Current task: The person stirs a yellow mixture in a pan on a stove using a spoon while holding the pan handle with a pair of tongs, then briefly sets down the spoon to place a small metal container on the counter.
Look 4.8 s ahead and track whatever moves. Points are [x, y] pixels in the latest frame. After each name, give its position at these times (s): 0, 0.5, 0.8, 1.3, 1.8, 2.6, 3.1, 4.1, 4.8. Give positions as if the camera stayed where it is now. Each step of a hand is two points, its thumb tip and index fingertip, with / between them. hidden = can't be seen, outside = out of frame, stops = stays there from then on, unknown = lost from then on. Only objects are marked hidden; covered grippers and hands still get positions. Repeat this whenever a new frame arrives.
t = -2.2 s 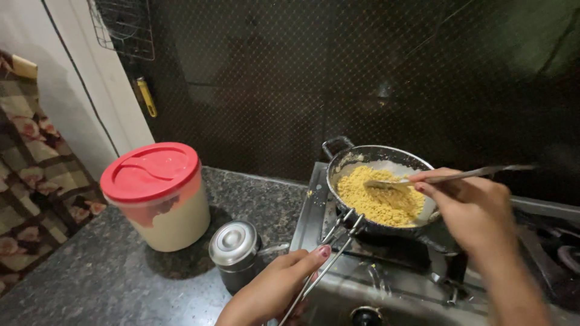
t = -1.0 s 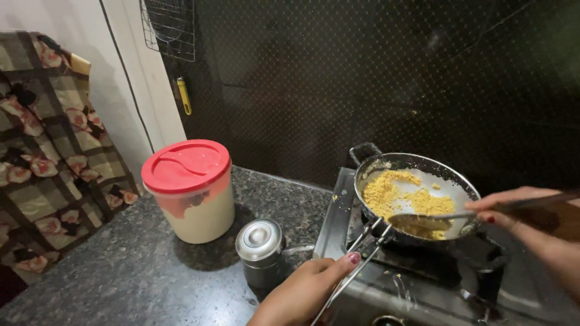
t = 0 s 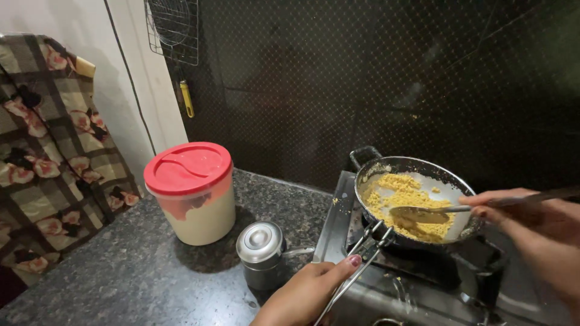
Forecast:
long steel slotted spoon: [485, 206] [500, 180] [493, 193] [493, 203] [461, 177] [484, 173] [469, 187] [453, 179] [515, 146]
steel wire tongs: [349, 272] [350, 271] [350, 272] [351, 273] [351, 273] [352, 273] [350, 270] [348, 270] [358, 260]
right hand: [475, 206]/[463, 200] [471, 184]/[470, 175] [471, 196]/[471, 191] [470, 208]/[464, 201] [440, 180]/[437, 174] [467, 177]/[465, 171] [464, 190]/[457, 185] [444, 184]/[439, 177] [487, 153]/[483, 147]

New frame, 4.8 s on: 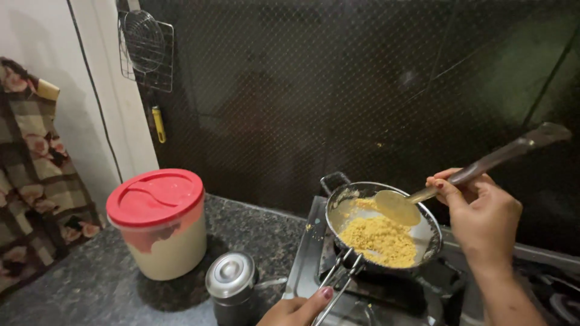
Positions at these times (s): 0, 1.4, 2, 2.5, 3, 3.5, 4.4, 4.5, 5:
long steel slotted spoon: [462, 177] [439, 194] [443, 190] [443, 194] [451, 192] [431, 195] [445, 204] [448, 209] [462, 199]
right hand: [439, 182]/[436, 176] [423, 199]/[422, 193] [426, 193]/[425, 186] [422, 201]/[418, 195] [434, 196]/[431, 192] [415, 203]/[409, 198] [425, 209]/[420, 205] [434, 209]/[427, 204] [446, 198]/[441, 193]

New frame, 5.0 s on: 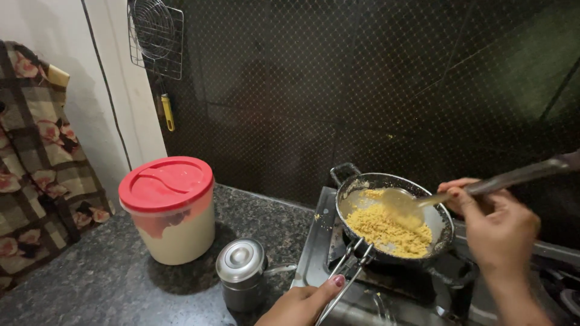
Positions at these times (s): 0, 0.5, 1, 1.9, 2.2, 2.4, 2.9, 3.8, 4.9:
long steel slotted spoon: [471, 190] [458, 202] [461, 207] [458, 223] [482, 207] [481, 215] [462, 226] [465, 220] [463, 228]
right hand: [455, 189]/[451, 184] [439, 199]/[438, 197] [448, 208]/[445, 203] [433, 222]/[425, 218] [463, 203]/[458, 198] [458, 212]/[453, 207] [440, 217]/[437, 220] [491, 212]/[472, 213] [455, 222]/[449, 224]

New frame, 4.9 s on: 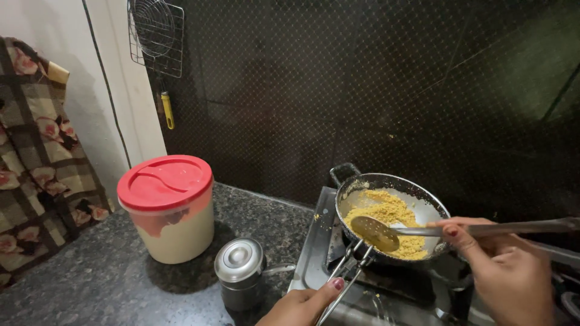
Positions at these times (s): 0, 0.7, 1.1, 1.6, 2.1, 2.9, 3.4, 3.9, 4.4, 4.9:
long steel slotted spoon: [462, 231] [451, 215] [483, 225] [478, 234] [478, 211] [467, 211] [454, 214] [472, 222] [452, 206] [475, 221]
right hand: [454, 225]/[448, 226] [436, 209]/[433, 206] [494, 210]/[481, 217] [461, 231]/[462, 238] [430, 204]/[423, 208] [430, 215]/[424, 223] [419, 213]/[415, 220] [429, 222]/[424, 231] [417, 201]/[410, 206] [443, 224]/[440, 225]

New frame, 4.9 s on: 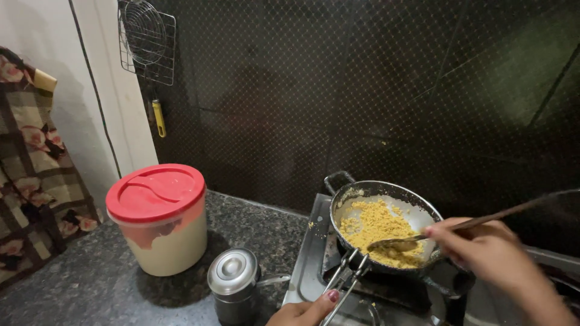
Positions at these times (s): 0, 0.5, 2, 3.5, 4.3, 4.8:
long steel slotted spoon: [467, 225] [470, 172] [436, 191] [459, 184] [455, 211] [426, 272]
steel wire tongs: [340, 289] [342, 285] [341, 285] [340, 286] [330, 288] [324, 273]
left hand: [329, 289]/[320, 316] [332, 286]/[321, 318] [331, 287]/[322, 315] [333, 286]/[321, 313] [326, 284]/[322, 316] [319, 275]/[307, 305]
right hand: [436, 228]/[433, 229] [435, 183]/[440, 186] [394, 205]/[398, 204] [459, 177]/[453, 173] [486, 205]/[480, 198] [416, 235]/[421, 222]

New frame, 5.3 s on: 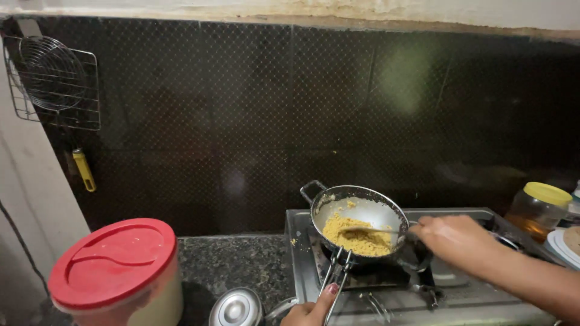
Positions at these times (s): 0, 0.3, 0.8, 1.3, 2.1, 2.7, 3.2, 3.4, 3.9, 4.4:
long steel slotted spoon: [412, 233] [445, 203] [453, 246] [440, 254] [424, 243] [422, 224] [470, 228] [447, 249] [415, 223] [469, 229]
steel wire tongs: [332, 287] [328, 288] [324, 288] [325, 295] [302, 277] [289, 263] [298, 264] [301, 263] [298, 263] [296, 265]
two-handled metal pan: [359, 223] [367, 233] stops
left hand: [330, 285]/[319, 322] [322, 283]/[311, 309] [322, 280]/[307, 312] [326, 283]/[312, 317] [323, 272]/[313, 277] [305, 240]/[305, 250] [317, 240]/[298, 270] [317, 239]/[296, 275] [319, 239]/[302, 263] [317, 241]/[300, 260]
right hand: [428, 240]/[419, 233] [460, 213]/[426, 193] [466, 249]/[456, 241] [445, 254]/[443, 255] [429, 245]/[418, 239] [437, 233]/[414, 214] [469, 241]/[447, 224] [446, 252]/[439, 248] [420, 224]/[413, 225] [463, 236]/[446, 227]

